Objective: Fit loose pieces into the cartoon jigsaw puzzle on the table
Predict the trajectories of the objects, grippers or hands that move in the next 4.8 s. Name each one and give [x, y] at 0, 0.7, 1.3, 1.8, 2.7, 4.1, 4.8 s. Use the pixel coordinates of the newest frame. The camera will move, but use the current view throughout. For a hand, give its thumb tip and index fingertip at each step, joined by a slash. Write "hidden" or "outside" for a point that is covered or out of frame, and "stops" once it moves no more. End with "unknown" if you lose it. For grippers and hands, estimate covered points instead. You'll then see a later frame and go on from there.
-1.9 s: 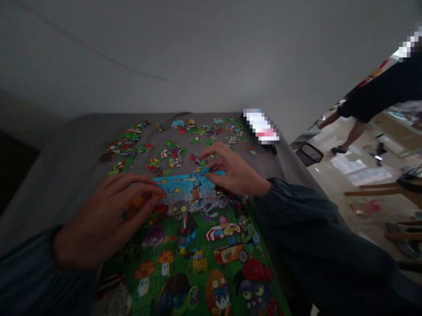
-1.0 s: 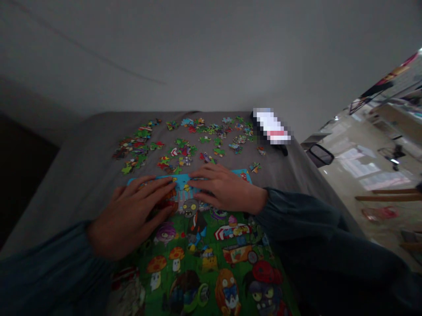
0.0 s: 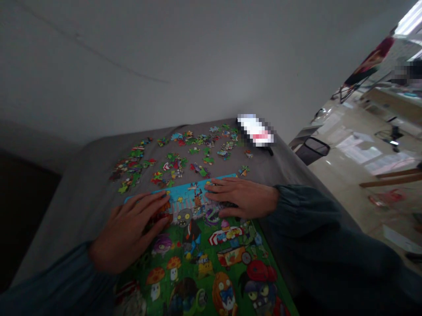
left hand: [168, 218]/[171, 199] [166, 218]/[168, 200] [168, 217]/[170, 200] [168, 220]/[171, 199] [160, 220]/[167, 202] [170, 196]/[170, 188] [199, 142]/[197, 137]
right hand: [218, 219]/[204, 198] [214, 221]/[202, 199] [215, 223]/[198, 201] [216, 223]/[199, 202] [213, 205]/[199, 182] [236, 155]/[227, 149] [232, 158]/[223, 159]

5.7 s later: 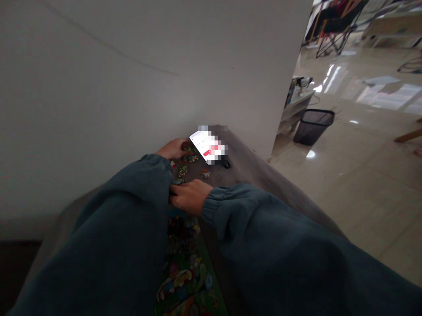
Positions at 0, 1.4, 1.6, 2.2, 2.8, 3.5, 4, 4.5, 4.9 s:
green multi-piece jigsaw section: [187, 147] [158, 151] [163, 162] [158, 159] [109, 201] [94, 273] [114, 289] stops
small green jigsaw piece: hidden hidden hidden hidden [125, 197] [119, 258] [129, 284] [118, 298] [122, 305]
left hand: [196, 152]/[197, 147] [167, 156]/[163, 157] [169, 164]/[167, 162] [166, 162]/[161, 160] [124, 206]/[117, 208] [107, 273]/[112, 283] [115, 298]/[128, 306] unknown
right hand: [172, 201]/[169, 202] [174, 203]/[169, 205] [174, 203]/[170, 205] [175, 203]/[170, 204] [179, 205]/[172, 204] [128, 259]/[131, 254] [122, 278]/[135, 273] [111, 306]/[132, 297] [117, 314]/[136, 307]

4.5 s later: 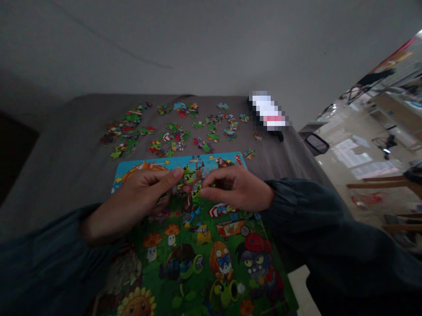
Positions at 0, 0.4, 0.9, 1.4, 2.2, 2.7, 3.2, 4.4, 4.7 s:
green multi-piece jigsaw section: [195, 182] [195, 182] [197, 188] [198, 191] [186, 171] [205, 195] [181, 179] [198, 204] [197, 204]
small green jigsaw piece: [196, 192] [195, 199] [197, 202] [197, 204] [192, 189] [210, 211] [211, 179] stops
right hand: [197, 194]/[205, 197] [195, 204]/[203, 207] [194, 211]/[207, 209] [195, 213]/[210, 209] [189, 212]/[197, 203] [191, 215]/[197, 202] [211, 177]/[223, 189] [211, 172]/[217, 188] [212, 171]/[218, 186]

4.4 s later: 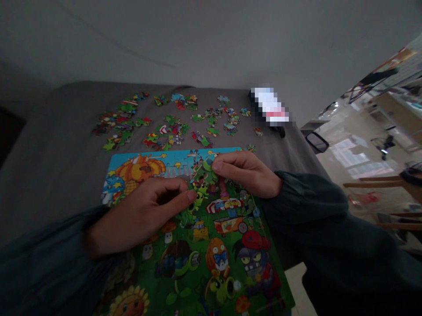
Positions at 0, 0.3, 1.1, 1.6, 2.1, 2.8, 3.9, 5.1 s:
green multi-piece jigsaw section: [194, 200] [193, 200] [199, 194] [174, 159] [172, 159] [167, 158] [119, 217] [129, 215]
small green jigsaw piece: [208, 171] [208, 171] [211, 183] [203, 165] [198, 169] [198, 170] [209, 164] [200, 173]
left hand: [197, 193]/[178, 214] [196, 192]/[177, 213] [195, 193]/[188, 208] [172, 161]/[172, 177] [179, 165]/[163, 167] [178, 166]/[162, 158] [118, 225]/[114, 196] [112, 255]/[109, 202]
right hand: [209, 166]/[215, 184] [210, 165]/[216, 181] [211, 182]/[219, 196] [210, 166]/[218, 194] [202, 174]/[212, 201] [200, 178]/[210, 209] [212, 167]/[217, 185] [207, 174]/[211, 187]

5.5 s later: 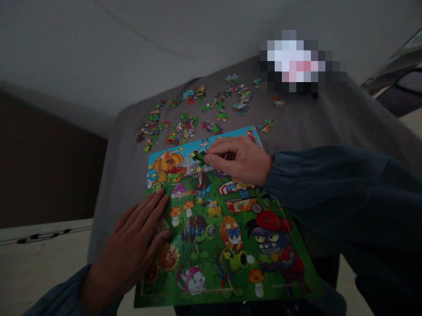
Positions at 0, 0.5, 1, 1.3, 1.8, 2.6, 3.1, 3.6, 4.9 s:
small green jigsaw piece: [199, 157] [199, 158] [199, 159] [199, 159] [199, 163] [207, 198] [197, 233] [205, 238] [202, 236]
left hand: [167, 232]/[169, 199] [164, 230]/[168, 199] [163, 224]/[169, 199] [163, 222]/[169, 199] [158, 224]/[167, 200] [182, 147]/[187, 147] [198, 205]/[214, 182] [204, 208]/[217, 180] [202, 207]/[217, 183]
right hand: [205, 158]/[217, 170] [204, 159]/[216, 171] [204, 160]/[213, 172] [203, 160]/[215, 172] [202, 163]/[215, 175] [212, 195]/[209, 198] [202, 235]/[200, 235] [214, 243]/[215, 243] [208, 249]/[211, 235]

